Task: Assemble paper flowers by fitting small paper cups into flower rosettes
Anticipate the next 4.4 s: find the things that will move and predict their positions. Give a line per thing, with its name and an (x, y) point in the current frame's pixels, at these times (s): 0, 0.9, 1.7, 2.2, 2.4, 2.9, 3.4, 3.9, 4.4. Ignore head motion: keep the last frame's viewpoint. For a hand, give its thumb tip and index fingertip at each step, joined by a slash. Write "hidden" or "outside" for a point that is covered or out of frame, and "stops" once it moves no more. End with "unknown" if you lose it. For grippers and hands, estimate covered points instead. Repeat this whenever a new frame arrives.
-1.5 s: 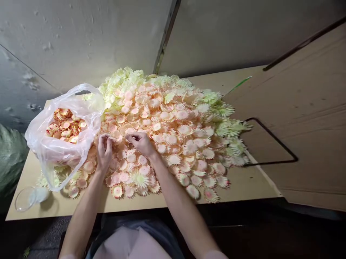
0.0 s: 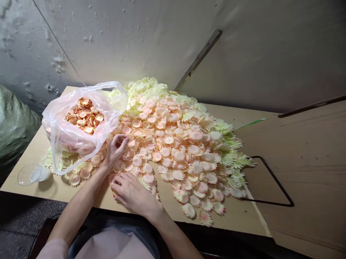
small red-edged paper cup stack: (119, 142) (133, 141) (138, 142) (130, 139) (135, 138) (136, 141) stops
left hand: (129, 140)/(127, 140) (130, 140)/(130, 141) (135, 144)/(135, 141) (134, 141)/(132, 140) (134, 141)/(132, 138) (137, 146)/(134, 135) (137, 146)/(137, 137) (135, 147)/(134, 138) (135, 147)/(134, 139)
right hand: (115, 197)/(114, 193) (135, 140)/(132, 138) (134, 143)/(137, 141) (137, 139)/(139, 138) (137, 139)/(138, 137) (138, 141)/(138, 138) (139, 142)/(139, 138) (137, 145)/(138, 140) (137, 145)/(138, 140)

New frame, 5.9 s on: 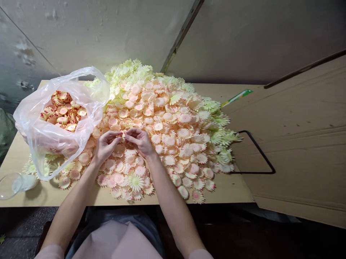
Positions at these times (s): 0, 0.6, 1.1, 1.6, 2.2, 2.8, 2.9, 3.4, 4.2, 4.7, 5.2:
left hand: (122, 138)/(122, 134) (122, 138)/(120, 133) (122, 139)/(121, 133) (123, 140)/(123, 133) (124, 140)/(123, 133) (118, 135)/(119, 133) (117, 135)/(117, 132) (116, 135)/(119, 134) (119, 137)/(120, 137) (118, 136)/(119, 137) (114, 132)/(115, 136)
right hand: (126, 137)/(127, 134) (126, 137)/(126, 134) (125, 138)/(126, 134) (125, 137)/(127, 134) (125, 138)/(128, 136) (126, 139)/(129, 138) (126, 139)/(130, 139) (125, 139)/(131, 137) (123, 138)/(130, 138) (123, 138)/(131, 139) (126, 136)/(135, 136)

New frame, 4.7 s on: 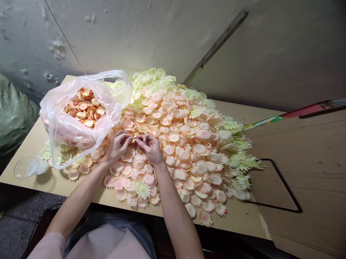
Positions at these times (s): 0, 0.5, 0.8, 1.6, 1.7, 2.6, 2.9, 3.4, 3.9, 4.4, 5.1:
left hand: (132, 139)/(133, 140) (130, 134)/(130, 138) (130, 133)/(130, 136) (132, 139)/(133, 138) (133, 140)/(135, 139) (128, 131)/(126, 136) (128, 133)/(126, 137) (130, 135)/(131, 135) (132, 137)/(132, 137) (130, 134)/(129, 136) (131, 136)/(132, 135)
right hand: (138, 141)/(144, 144) (141, 140)/(149, 142) (144, 140)/(149, 141) (133, 141)/(135, 141) (133, 142)/(134, 140) (140, 142)/(140, 141) (143, 142)/(143, 140) (140, 139)/(140, 138) (137, 138)/(140, 139) (140, 137)/(144, 142) (141, 139)/(138, 140)

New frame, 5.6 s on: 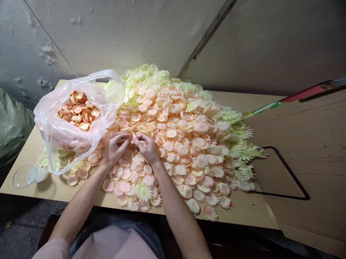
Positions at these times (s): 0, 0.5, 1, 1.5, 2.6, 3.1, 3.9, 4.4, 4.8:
left hand: (130, 140)/(132, 138) (124, 137)/(121, 136) (125, 137)/(126, 133) (128, 138)/(128, 137) (132, 141)/(129, 135) (131, 140)/(132, 140) (128, 136)/(129, 141) stops

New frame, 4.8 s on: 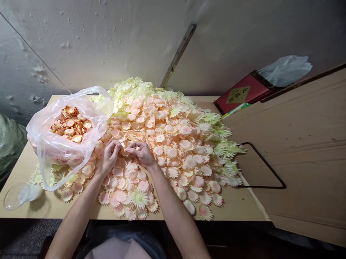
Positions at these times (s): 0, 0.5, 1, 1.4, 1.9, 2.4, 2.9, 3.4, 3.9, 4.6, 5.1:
small red-edged paper cup stack: (123, 147) (122, 145) (131, 140) (125, 145) (124, 145) (123, 144) (110, 144) (106, 145) stops
pink and cream paper rosette: hidden hidden hidden hidden hidden hidden hidden hidden (151, 199) (151, 199) (150, 167)
left hand: (120, 144)/(120, 151) (119, 144)/(119, 150) (117, 143)/(116, 142) (123, 147)/(124, 147) (121, 145)/(122, 147) (121, 145)/(122, 148) (113, 142)/(116, 141) (109, 145)/(114, 138) (106, 145)/(112, 140) (106, 145)/(112, 141) (110, 143)/(113, 142)
right hand: (126, 149)/(127, 152) (126, 150)/(127, 150) (134, 142)/(134, 143) (127, 147)/(125, 148) (126, 147)/(125, 148) (126, 148)/(126, 148) (144, 135)/(140, 136) (128, 187)/(123, 172) (132, 150)/(123, 139) (156, 84)/(176, 67) (140, 173)/(138, 175)

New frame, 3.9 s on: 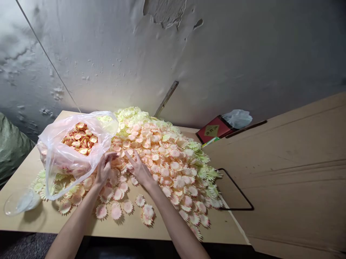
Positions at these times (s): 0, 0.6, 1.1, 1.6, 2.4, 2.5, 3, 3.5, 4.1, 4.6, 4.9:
small red-edged paper cup stack: (111, 158) (110, 159) (112, 157) (128, 164) (124, 160) stops
pink and cream paper rosette: (148, 214) (148, 214) (147, 183) hidden hidden hidden hidden hidden hidden hidden hidden
left hand: (111, 158)/(116, 154) (111, 158)/(116, 156) (114, 157)/(117, 156) (128, 167)/(127, 165) (124, 161)/(122, 164) stops
right hand: (131, 166)/(124, 155) (156, 116)/(170, 107) (140, 186)/(137, 189) (138, 155)/(131, 164) (126, 162)/(127, 161) (127, 162)/(127, 161) (127, 160)/(131, 160) (125, 161)/(126, 162) (129, 160)/(128, 162) stops

